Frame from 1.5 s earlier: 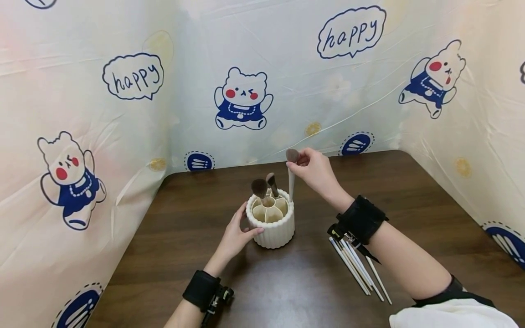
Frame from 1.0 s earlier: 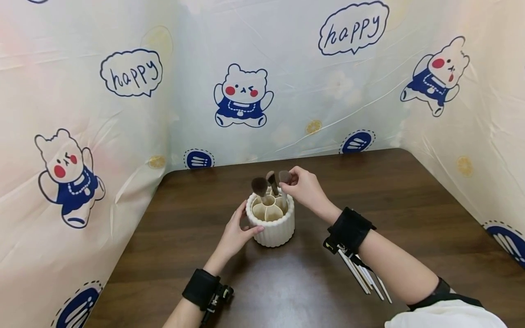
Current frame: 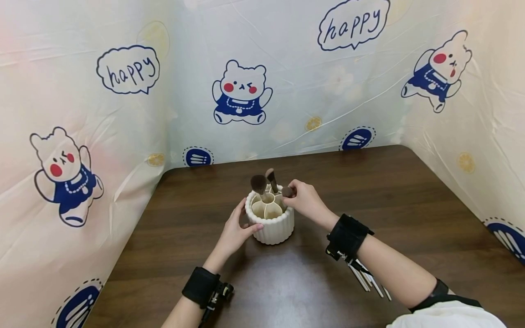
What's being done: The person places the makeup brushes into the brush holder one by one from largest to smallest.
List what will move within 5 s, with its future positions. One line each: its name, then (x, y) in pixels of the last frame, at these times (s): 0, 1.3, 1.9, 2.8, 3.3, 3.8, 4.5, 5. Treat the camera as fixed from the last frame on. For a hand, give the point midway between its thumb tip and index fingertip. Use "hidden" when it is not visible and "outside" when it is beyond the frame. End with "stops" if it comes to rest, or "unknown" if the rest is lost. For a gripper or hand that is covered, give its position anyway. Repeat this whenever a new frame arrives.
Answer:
left hand: (247, 211) (237, 199) (240, 203) (239, 198) stops
right hand: (278, 197) (285, 216) (285, 212) (283, 217) stops

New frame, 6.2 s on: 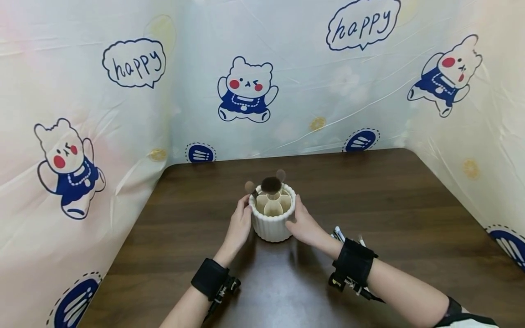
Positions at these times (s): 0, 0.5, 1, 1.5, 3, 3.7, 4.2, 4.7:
lavender brush with white bristles: (341, 234) (341, 234) (341, 234) (341, 234) (354, 256) (352, 247) (348, 227) (335, 194)
right hand: (286, 209) (286, 216) (287, 210) (296, 206) (334, 234) (335, 226) (332, 205) (327, 173)

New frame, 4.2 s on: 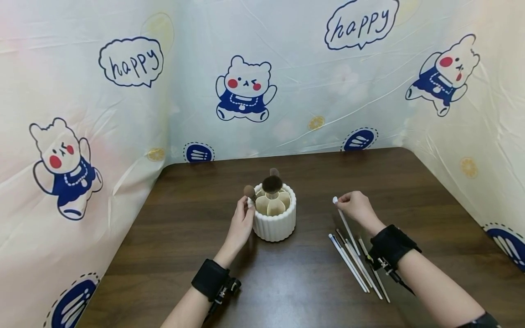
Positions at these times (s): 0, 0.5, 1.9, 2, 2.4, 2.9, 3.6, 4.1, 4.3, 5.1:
lavender brush with white bristles: (347, 227) (334, 193) (293, 167) (292, 167) (288, 171) (283, 183) (283, 189) (285, 188) (285, 188) (281, 177)
right hand: (330, 205) (325, 172) (287, 151) (287, 150) (282, 155) (276, 174) (276, 186) (280, 185) (281, 186) (309, 188)

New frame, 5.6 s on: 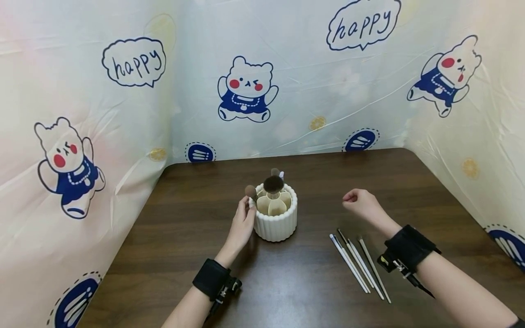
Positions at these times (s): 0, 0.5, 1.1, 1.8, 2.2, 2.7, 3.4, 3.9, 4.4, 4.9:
slim cream brush with taupe bristles: (374, 269) (374, 269) (374, 269) (377, 262) (378, 256) (375, 225) (351, 175) (313, 163) (298, 167) (292, 181)
right hand: (336, 203) (357, 231) (359, 248) (360, 244) (361, 236) (363, 205) (349, 156) (314, 147) (296, 154) (287, 169)

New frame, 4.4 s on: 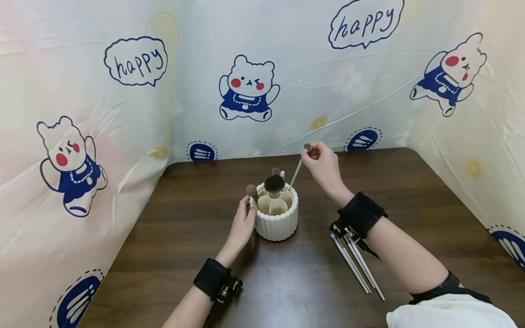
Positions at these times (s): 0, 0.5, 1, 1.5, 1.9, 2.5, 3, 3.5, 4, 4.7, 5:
slim cream brush with taupe bristles: (299, 167) (292, 181) (288, 186) (288, 189) (289, 191) (288, 185) (288, 185) (288, 185) hidden hidden hidden
right hand: (297, 153) (288, 169) (283, 181) (283, 186) (287, 188) (291, 203) (288, 198) stops

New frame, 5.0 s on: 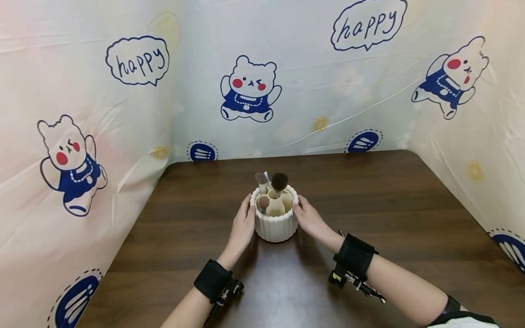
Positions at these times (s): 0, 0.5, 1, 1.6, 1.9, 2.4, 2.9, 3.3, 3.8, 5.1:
thin beige brush with dark tip: (342, 233) (342, 233) (342, 233) (342, 233) (342, 233) (342, 233) (358, 260) (358, 259) (357, 252) (304, 164)
right hand: (290, 200) (288, 208) (289, 206) (310, 203) (329, 208) (336, 229) (334, 236) (338, 237) (338, 228) (302, 144)

